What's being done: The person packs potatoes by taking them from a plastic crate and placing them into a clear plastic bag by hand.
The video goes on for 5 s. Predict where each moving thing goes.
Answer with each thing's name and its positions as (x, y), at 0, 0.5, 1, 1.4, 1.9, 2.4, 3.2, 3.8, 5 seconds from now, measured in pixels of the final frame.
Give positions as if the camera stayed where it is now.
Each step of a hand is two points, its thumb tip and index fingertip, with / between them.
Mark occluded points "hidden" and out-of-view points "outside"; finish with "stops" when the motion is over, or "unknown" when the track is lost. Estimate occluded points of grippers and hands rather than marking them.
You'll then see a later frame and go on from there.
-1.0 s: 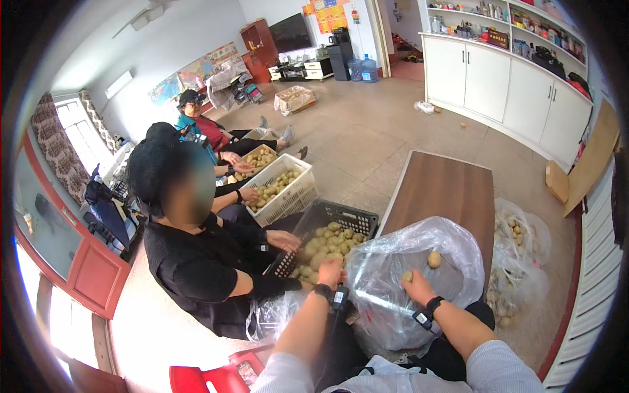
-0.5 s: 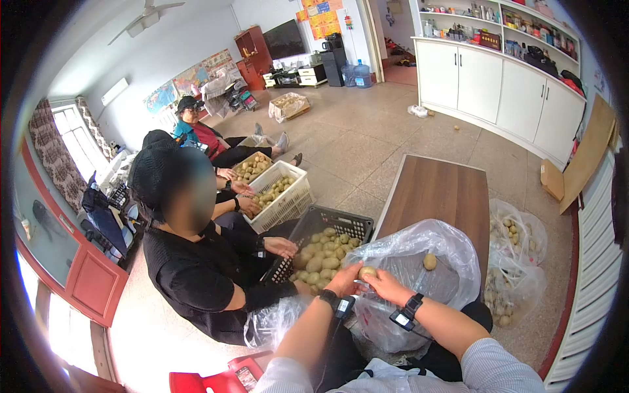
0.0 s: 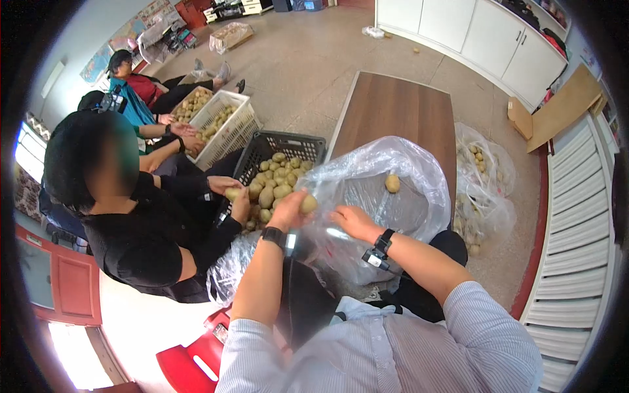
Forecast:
small yellow potato: (309, 204) (289, 200) hidden hidden hidden hidden hidden hidden hidden
small yellow potato: (392, 183) (389, 189) (386, 196) (382, 204) (359, 213) (311, 206) hidden hidden hidden
small yellow potato: hidden hidden hidden hidden hidden hidden (358, 165) (358, 164) (362, 193)
left hand: (306, 190)/(310, 196) (282, 189)/(290, 193) (269, 201)/(275, 207) (268, 202)/(271, 207) (279, 193)/(281, 198) (309, 192)/(315, 198) (268, 200)/(274, 203) (273, 215)/(274, 217) (298, 187)/(299, 190)
right hand: (332, 215)/(338, 216) (388, 191)/(387, 181) (389, 203)/(387, 189) (385, 212)/(385, 199) (358, 211)/(358, 214) (342, 191)/(345, 180) (366, 156)/(360, 145) (369, 174)/(364, 160) (360, 197)/(361, 186)

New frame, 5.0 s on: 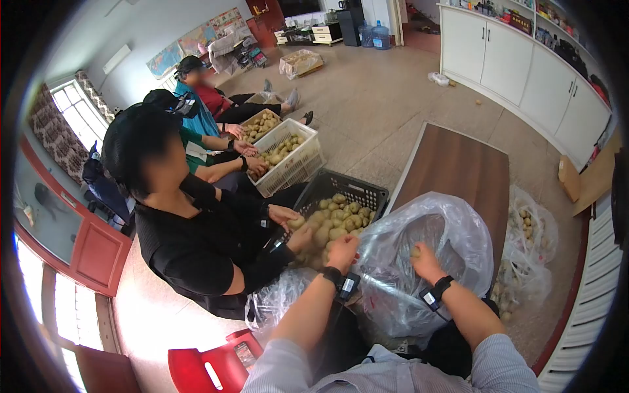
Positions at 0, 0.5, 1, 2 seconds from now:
small yellow potato: (416, 253) (366, 258) hidden hidden
left hand: (358, 238)/(357, 240) (365, 242)/(370, 250) (331, 247)/(332, 248) (382, 254)/(381, 254)
right hand: (413, 256)/(416, 245) (374, 258)/(376, 249) (413, 272)/(418, 258) (476, 254)/(474, 250)

